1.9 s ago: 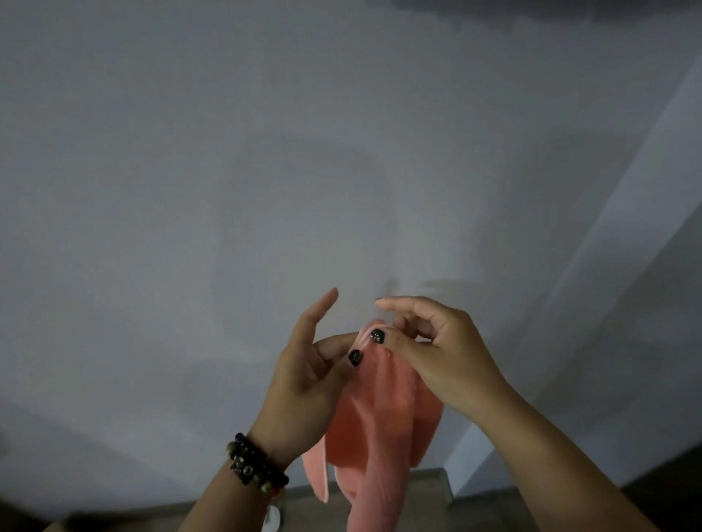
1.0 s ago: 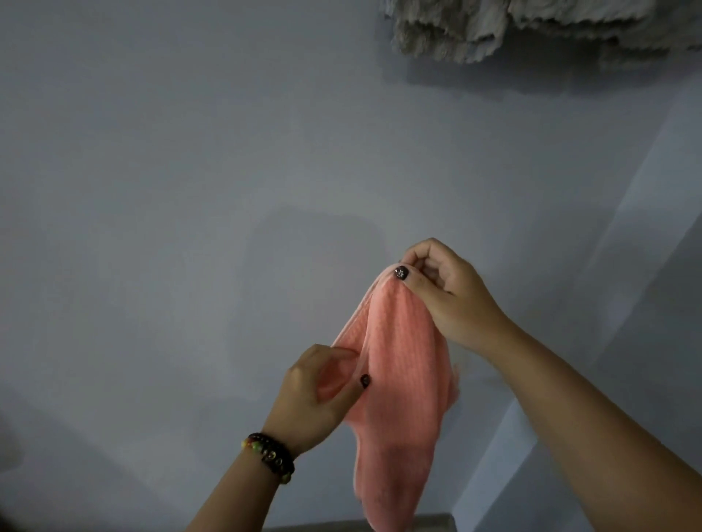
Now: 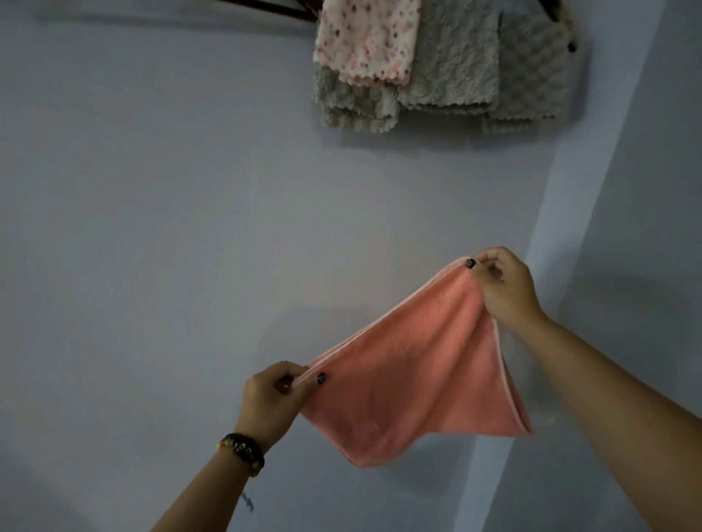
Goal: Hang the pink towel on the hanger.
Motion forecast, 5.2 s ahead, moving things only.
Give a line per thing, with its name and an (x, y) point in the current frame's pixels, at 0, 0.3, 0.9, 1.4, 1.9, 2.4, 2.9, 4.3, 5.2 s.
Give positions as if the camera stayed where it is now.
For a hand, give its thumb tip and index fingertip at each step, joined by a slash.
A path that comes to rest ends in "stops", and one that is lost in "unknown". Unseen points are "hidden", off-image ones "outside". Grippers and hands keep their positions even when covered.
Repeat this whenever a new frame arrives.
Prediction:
pink towel: (417, 367) (403, 405) outside outside (237, 467) (308, 479) outside (273, 521) (370, 480)
left hand: (321, 378)/(312, 386) (283, 403)/(278, 404) (249, 449)/(258, 465) (219, 369)/(231, 391) (88, 337)/(102, 354) (155, 409)/(161, 434) (253, 414)/(258, 406) (230, 385)/(249, 369) (252, 351)/(266, 362)
right hand: (471, 263)/(473, 263) (464, 281)/(469, 277) (277, 445)/(282, 442) (262, 522)/(258, 508) (381, 373)/(392, 382) (415, 385)/(414, 383) (368, 445)/(352, 440) (344, 419)/(393, 418) (407, 343)/(436, 338)

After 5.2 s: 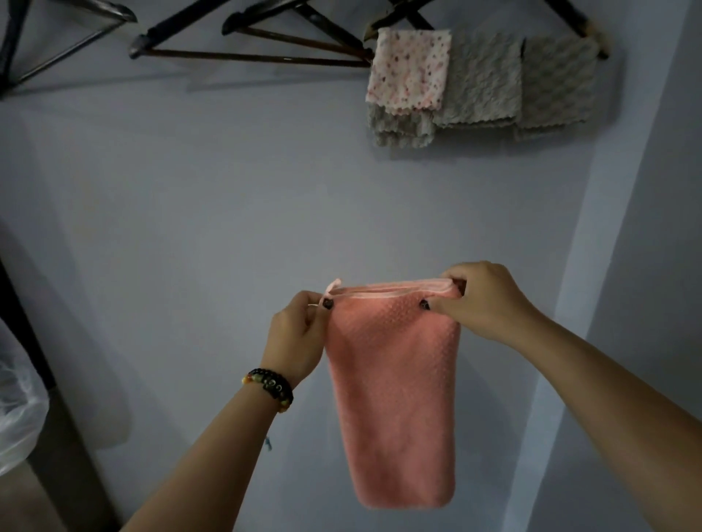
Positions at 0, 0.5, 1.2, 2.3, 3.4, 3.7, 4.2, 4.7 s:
pink towel: (397, 389) (414, 346) (379, 204) (312, 180) (361, 159) (333, 119) (308, 103) (308, 117)
black wooden hanger: (324, 16) (324, 16) (324, 16) (324, 16) outside outside outside outside
left hand: (321, 302)/(330, 309) (404, 244)/(372, 231) (375, 119)/(388, 116) (328, 125)/(340, 106) (276, 15)/(281, 19) outside (275, 25)/(278, 10) (287, 12)/outside
right hand: (427, 301)/(449, 298) (485, 238)/(473, 243) (384, 228)/(393, 181) (334, 133)/(356, 104) (361, 80)/(380, 69) outside outside outside/(298, 35)

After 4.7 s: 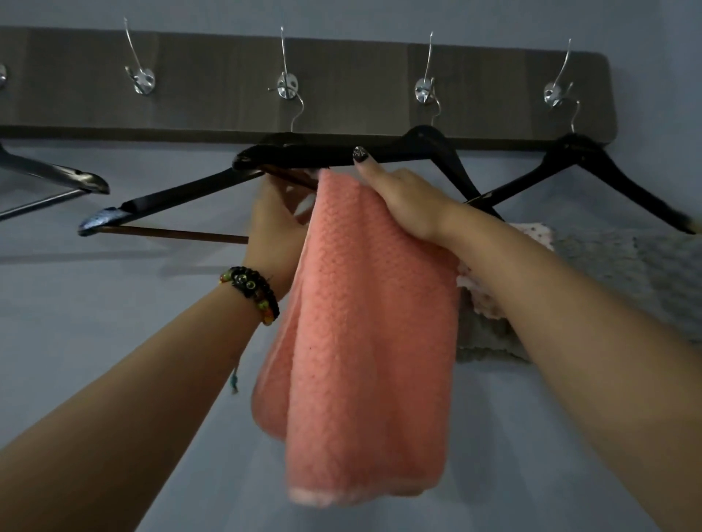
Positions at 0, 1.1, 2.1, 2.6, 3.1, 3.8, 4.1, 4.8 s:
pink towel: (367, 335) (372, 285) (403, 298) (358, 283) (367, 280) (416, 298) (420, 303) (360, 292)
black wooden hanger: (400, 156) (430, 182) (430, 182) (427, 180) (426, 179) (453, 186) (453, 186) (434, 181)
left hand: (347, 197)/(326, 165) (290, 292)/(296, 282) (345, 287)/(368, 298) (328, 222)/(339, 240) (309, 211)/(318, 248) (403, 324)/(386, 304) (394, 370)/(391, 335) (309, 229)/(317, 242)
right hand: (354, 148)/(360, 224) (418, 227)/(417, 237) (445, 259)/(436, 261) (407, 234)/(393, 237) (429, 230)/(424, 260) (450, 309)/(453, 295) (472, 344)/(471, 329) (418, 251)/(412, 258)

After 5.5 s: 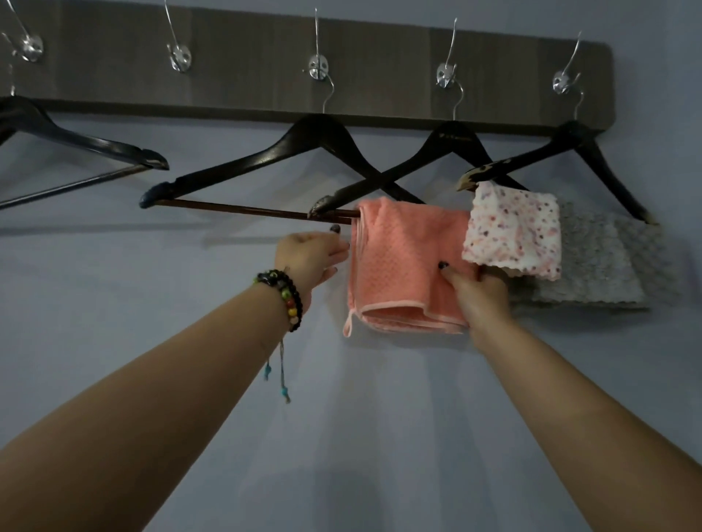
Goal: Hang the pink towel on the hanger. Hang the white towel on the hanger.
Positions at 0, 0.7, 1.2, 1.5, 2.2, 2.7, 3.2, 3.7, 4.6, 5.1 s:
left hand: (339, 238)/(339, 240) (375, 465)/(346, 401) unknown
right hand: (440, 266)/(455, 264) (433, 449)/(454, 377) unknown

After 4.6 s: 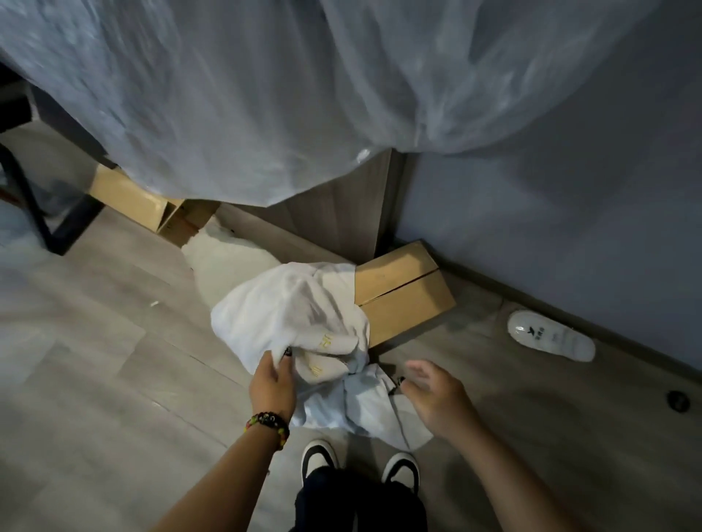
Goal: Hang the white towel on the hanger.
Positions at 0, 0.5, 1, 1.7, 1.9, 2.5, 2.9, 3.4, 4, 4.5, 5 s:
white towel with gold lettering: (335, 378) (335, 343) (406, 358) outside outside hidden hidden outside outside outside outside
left hand: (285, 353)/(287, 366) (236, 316)/(279, 324) unknown
right hand: (401, 378)/(401, 362) (391, 403)/(399, 346) unknown

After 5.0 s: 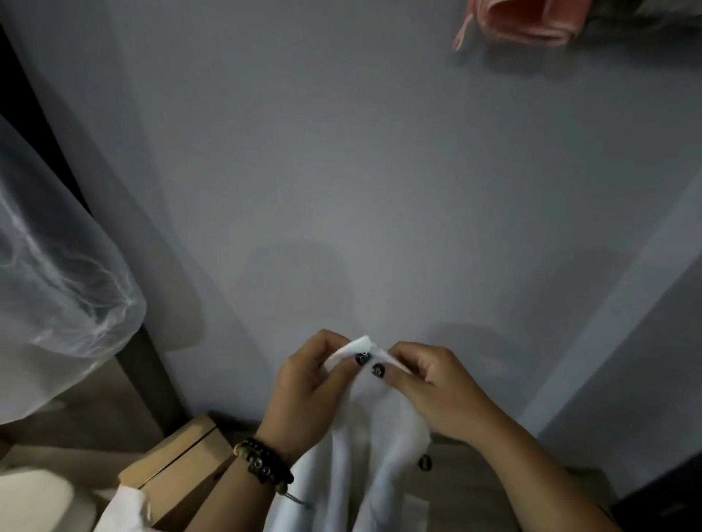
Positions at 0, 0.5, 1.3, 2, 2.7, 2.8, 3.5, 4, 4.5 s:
white towel with gold lettering: (356, 444) (357, 409) (310, 467) (397, 368) (379, 454) (375, 455) (370, 407) (368, 478) (321, 447)
left hand: (362, 354)/(356, 355) (323, 405)/(305, 436) (319, 336)/(314, 359) (342, 352)/(329, 389) (395, 330)/(366, 364) (382, 328)/(355, 364) (278, 346)/(286, 393) (335, 315)/(330, 361) (264, 340)/(277, 379)
right hand: (372, 366)/(386, 384) (403, 272)/(416, 305) (304, 393)/(326, 402) (432, 262)/(448, 293) (369, 414)/(364, 367) (362, 390)/(382, 397) (410, 309)/(411, 321) (334, 425)/(335, 342) (319, 361)/(333, 383)

